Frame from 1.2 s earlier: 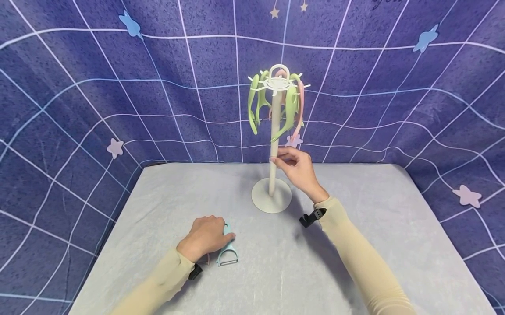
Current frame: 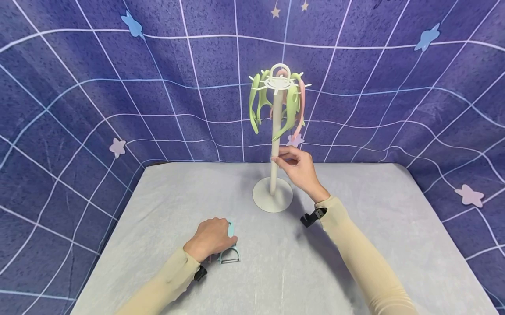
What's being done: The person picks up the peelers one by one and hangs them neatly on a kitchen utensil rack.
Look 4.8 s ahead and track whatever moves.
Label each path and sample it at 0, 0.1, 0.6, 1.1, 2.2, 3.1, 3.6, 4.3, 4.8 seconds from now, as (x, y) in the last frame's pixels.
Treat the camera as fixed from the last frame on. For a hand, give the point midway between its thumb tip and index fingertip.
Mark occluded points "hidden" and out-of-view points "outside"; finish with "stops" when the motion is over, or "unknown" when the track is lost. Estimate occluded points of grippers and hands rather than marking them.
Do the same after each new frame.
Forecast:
light blue peeler: (230, 243) (230, 243) (230, 241) (232, 227) (229, 176) (239, 128) (245, 115) (252, 110) (256, 111)
left hand: (223, 238) (223, 238) (223, 237) (224, 227) (228, 177) (237, 131) (243, 119) (250, 114) (253, 116)

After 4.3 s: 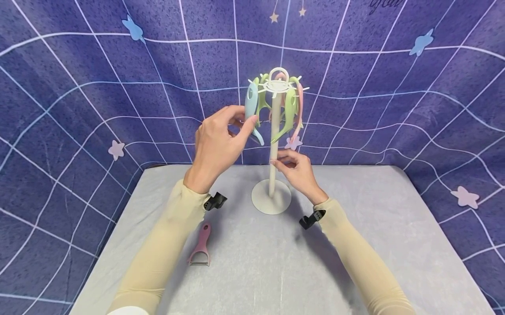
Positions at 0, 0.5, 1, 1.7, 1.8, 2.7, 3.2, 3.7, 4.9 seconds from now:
left hand: (249, 116) (252, 118) (251, 121) (244, 131) (242, 135) (233, 179) (226, 196) (214, 207) (202, 239)

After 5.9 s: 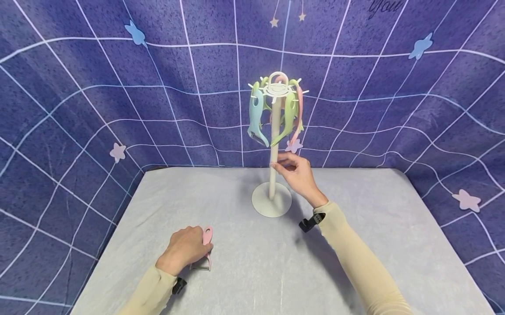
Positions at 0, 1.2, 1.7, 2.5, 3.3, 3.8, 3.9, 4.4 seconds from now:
pink peeler: (206, 247) (218, 231) (229, 211) (244, 179) (263, 152) (270, 137) (270, 133) (271, 128)
left hand: (199, 246) (212, 232) (225, 213) (241, 182) (260, 155) (266, 140) (266, 138) (267, 132)

